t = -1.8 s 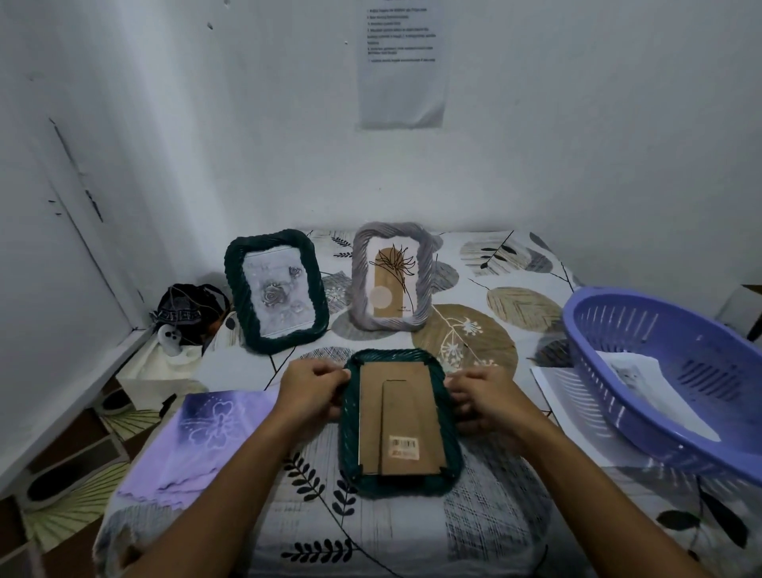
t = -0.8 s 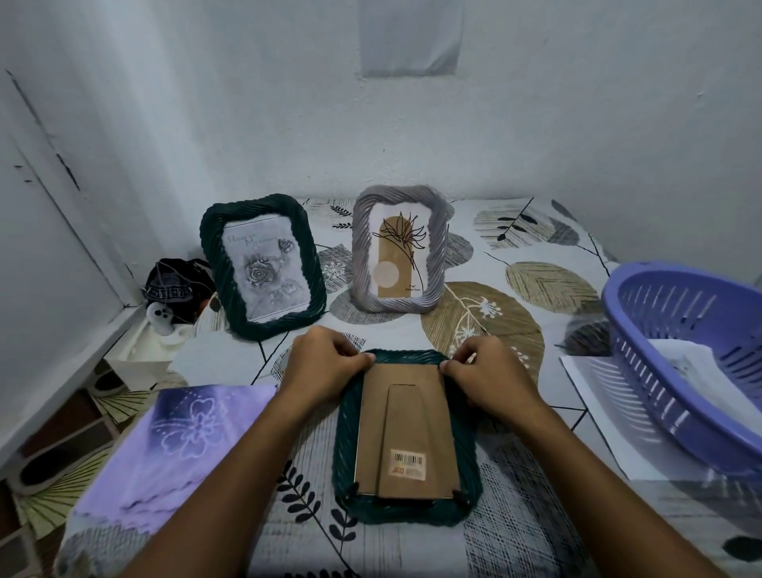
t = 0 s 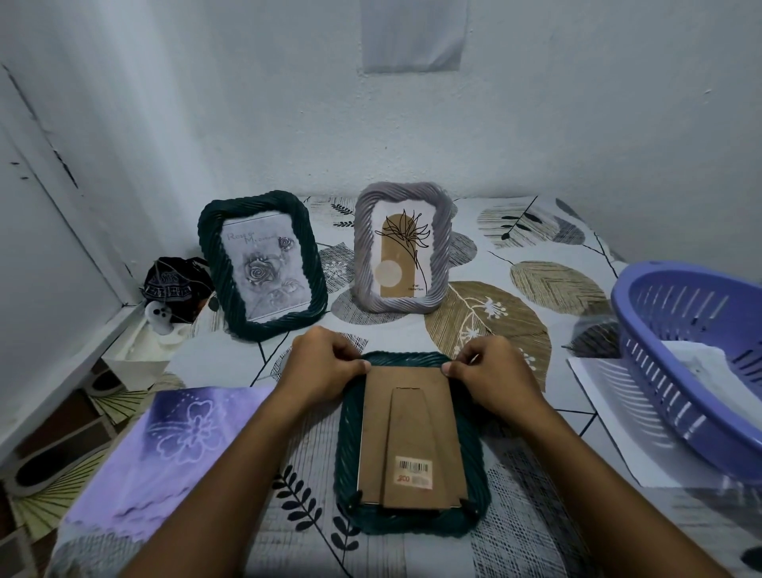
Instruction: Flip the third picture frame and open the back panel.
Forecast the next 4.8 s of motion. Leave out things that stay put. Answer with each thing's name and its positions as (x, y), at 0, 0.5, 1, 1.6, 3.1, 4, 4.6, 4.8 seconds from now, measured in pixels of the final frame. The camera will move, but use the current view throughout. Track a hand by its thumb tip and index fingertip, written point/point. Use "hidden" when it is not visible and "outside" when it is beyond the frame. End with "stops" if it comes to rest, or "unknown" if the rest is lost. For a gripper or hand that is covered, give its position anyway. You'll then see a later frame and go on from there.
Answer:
dark green woven picture frame: (410, 441) (412, 454) (419, 540) (415, 560) (406, 560) (408, 558) (403, 557) (363, 540)
left hand: (370, 362)/(363, 361) (402, 389)/(358, 341) (411, 494)/(362, 408) (365, 496)/(339, 461) (351, 496)/(340, 461) (343, 500)/(337, 464) (336, 442)/(335, 482) (329, 422)/(326, 449)
right hand: (442, 361)/(455, 373) (420, 384)/(452, 352) (427, 472)/(470, 411) (461, 504)/(484, 462) (461, 502)/(479, 464) (471, 500)/(476, 467) (472, 453)/(471, 474) (481, 434)/(479, 452)

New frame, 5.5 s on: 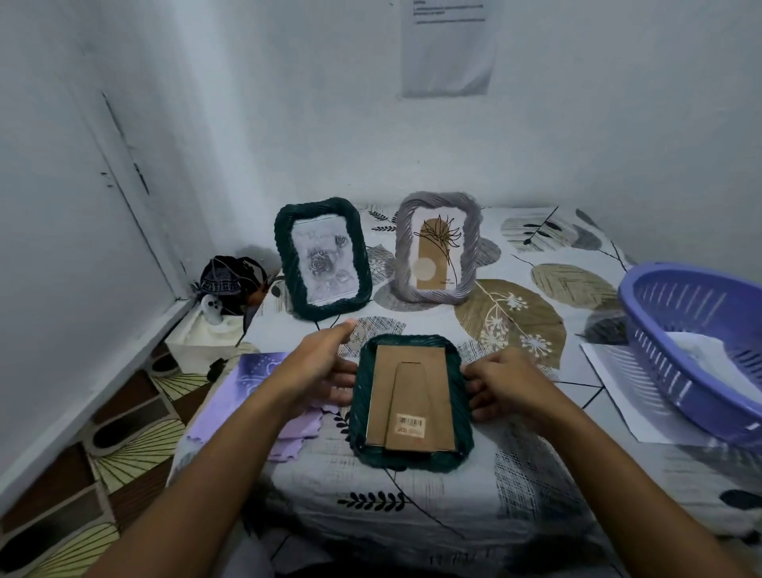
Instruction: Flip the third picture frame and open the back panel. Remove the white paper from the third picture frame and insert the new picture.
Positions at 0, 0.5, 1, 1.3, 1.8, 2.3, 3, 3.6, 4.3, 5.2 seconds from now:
dark green woven picture frame: (410, 400) (410, 400) (392, 405) (394, 403) (397, 405) (398, 410) (401, 400) stops
brown cardboard back panel: (410, 397) (410, 397) (397, 400) (399, 398) (399, 393) (402, 372) (516, 393) (506, 401) (505, 404) (497, 402)
left hand: (356, 318)/(361, 335) (354, 323)/(352, 339) (382, 334)/(383, 352) (367, 327)/(368, 345) (377, 353)/(379, 365) (368, 366)/(375, 352) (459, 485)/(474, 371) (460, 489)/(471, 375) (456, 484)/(469, 372) (383, 363)/(372, 325)
right hand: (462, 370)/(462, 386) (454, 372)/(453, 382) (405, 389)/(415, 367) (409, 389)/(412, 371) (419, 384)/(414, 366) (415, 379)/(430, 344) (525, 402)/(537, 354) (511, 407)/(532, 359) (510, 408)/(530, 385) (451, 388)/(442, 362)

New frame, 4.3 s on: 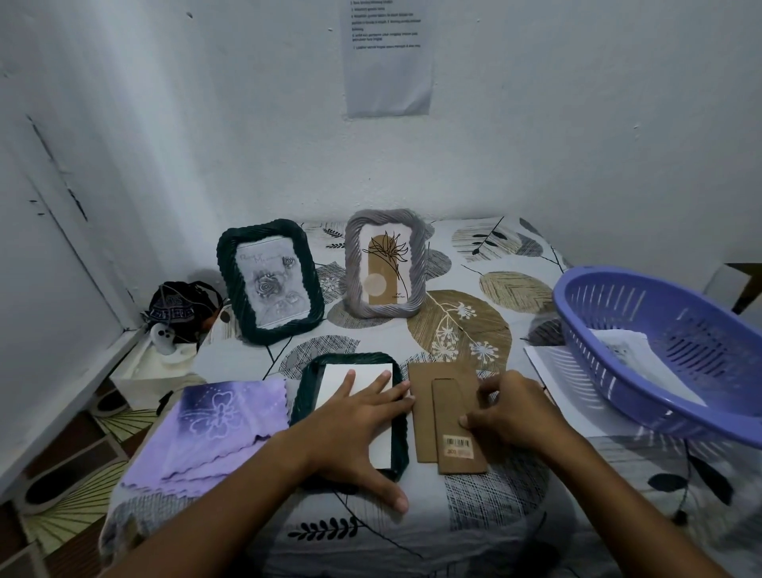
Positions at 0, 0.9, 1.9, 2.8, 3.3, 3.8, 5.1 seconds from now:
off-white paper sheet: (354, 411) (346, 417) (421, 359) (573, 384) (574, 391) (568, 399) (568, 399)
picture print with white back: (641, 364) (641, 364) (641, 364) (641, 364) (641, 364) (641, 366) (638, 310)
purple plastic basket: (662, 353) (662, 353) (662, 353) (682, 354) (662, 352) (648, 356) (637, 349)
left hand: (407, 500)/(418, 385) (327, 386)/(317, 346) (387, 354)/(370, 322) (563, 376)/(530, 338) (571, 378)/(537, 343) (613, 334)/(582, 306) (626, 265)/(633, 278)
right hand: (458, 417)/(477, 392) (400, 403)/(392, 377) (450, 345)/(446, 328) (605, 352)/(597, 321) (586, 367)/(584, 332) (642, 372)/(672, 364) (617, 288)/(595, 298)

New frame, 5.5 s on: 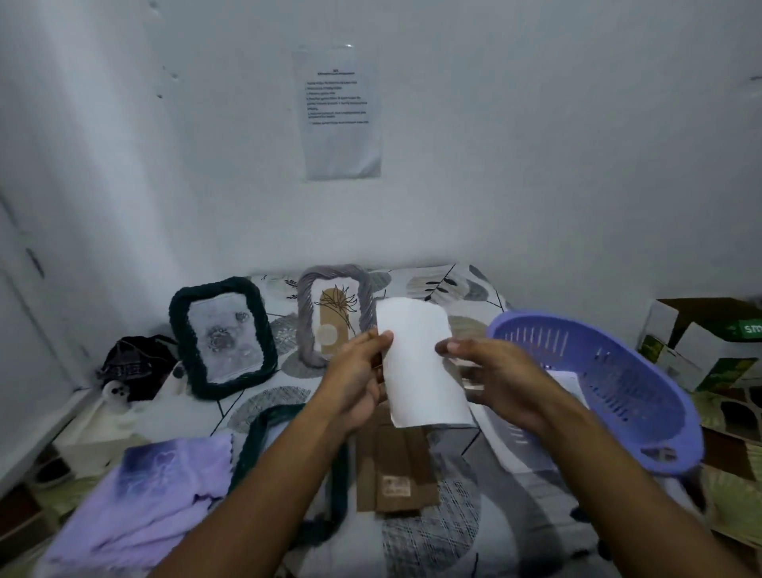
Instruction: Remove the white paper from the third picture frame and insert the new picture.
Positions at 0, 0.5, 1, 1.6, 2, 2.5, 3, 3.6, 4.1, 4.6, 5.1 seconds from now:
picture print with white back: (420, 362) (296, 441) (290, 458) (283, 463) (283, 463) (283, 463) (282, 463) (281, 463) (280, 463) (279, 481) (279, 481)
left hand: (394, 337)/(402, 335) (280, 416)/(283, 418) (280, 493)/(292, 430) (272, 502)/(285, 431) (262, 508)/(283, 433) (259, 507)/(281, 432) (255, 512)/(281, 437) (250, 517)/(279, 438) (249, 517)/(277, 438) (309, 447)/(306, 389) (397, 429)/(377, 391)
right hand: (446, 349)/(433, 349) (336, 435)/(328, 410) (328, 446)/(327, 419) (309, 467)/(310, 429) (308, 496)/(312, 435) (310, 496)/(309, 435) (311, 511)/(306, 436) (310, 512)/(303, 436) (311, 512)/(304, 435) (351, 409)/(360, 373) (421, 431)/(420, 399)

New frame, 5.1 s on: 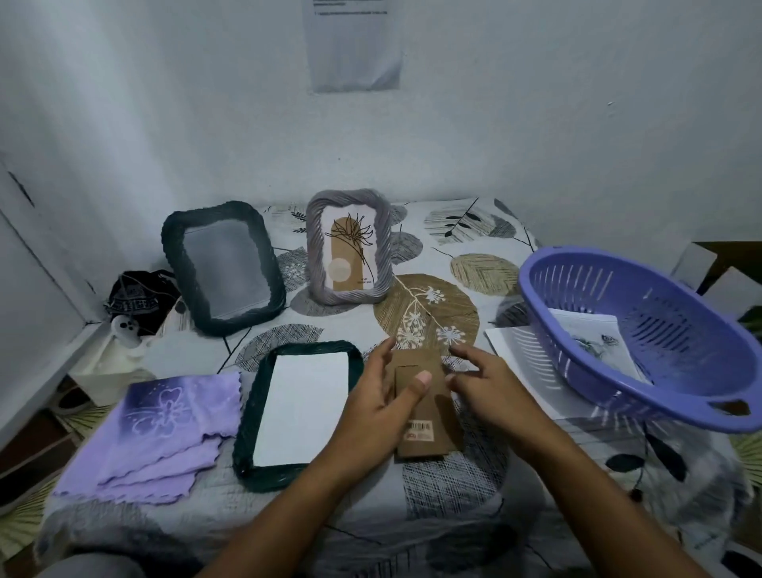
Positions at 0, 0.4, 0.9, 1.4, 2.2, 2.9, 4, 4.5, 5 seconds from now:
brown cardboard back panel: (421, 403) (425, 389) (375, 371) (311, 395) (308, 395) (307, 393) (308, 399) (305, 407) (307, 411)
left hand: (422, 373)/(398, 332) (395, 343)/(396, 326) (295, 379)/(295, 356) (265, 460)/(292, 401) (257, 471)/(288, 397) (257, 468)/(288, 396) (256, 442)/(269, 393) (257, 456)/(269, 399) (263, 453)/(269, 406)
right hand: (446, 375)/(443, 341) (452, 383)/(447, 349) (396, 382)/(400, 336) (331, 408)/(337, 368) (325, 404)/(332, 367) (323, 404)/(332, 368) (328, 409)/(342, 366) (325, 412)/(337, 367) (329, 422)/(342, 394)

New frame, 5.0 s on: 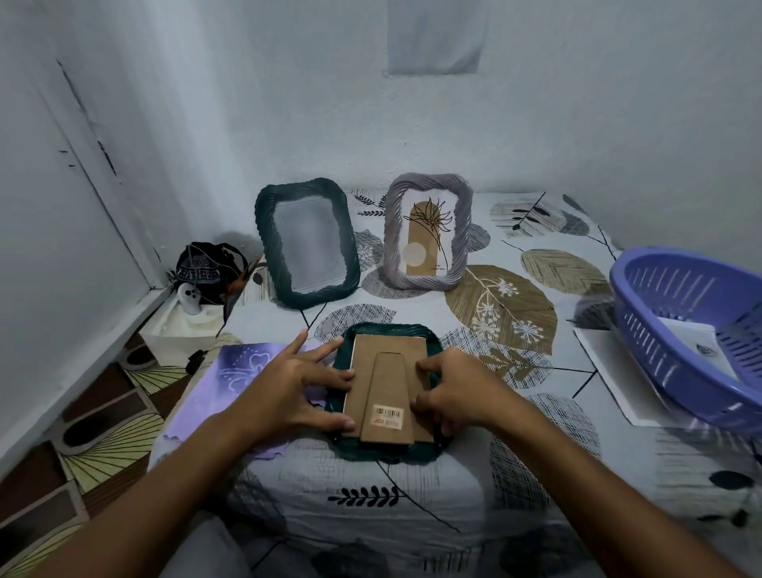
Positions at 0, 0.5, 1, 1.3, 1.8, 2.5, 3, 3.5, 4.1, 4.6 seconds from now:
dark green woven picture frame: (388, 392) (387, 392) (388, 393) (389, 393) (389, 392) (427, 401) (431, 404) stops
brown cardboard back panel: (388, 389) (387, 387) (388, 388) (388, 387) (389, 387) (432, 399) stops
left hand: (353, 423)/(352, 380) (350, 387)/(358, 370) (352, 419)/(351, 385) (353, 421)/(356, 385) (370, 375)/(354, 304) (390, 358)/(371, 314) (386, 339)/(390, 330) stops
right hand: (414, 401)/(422, 376) (414, 400)/(422, 373) (412, 401)/(422, 372) (411, 402)/(423, 372) (437, 365)/(435, 345) (476, 368)/(479, 351) (480, 347)/(466, 327) (472, 345)/(459, 332) (469, 344)/(460, 336) (465, 345)/(459, 338)

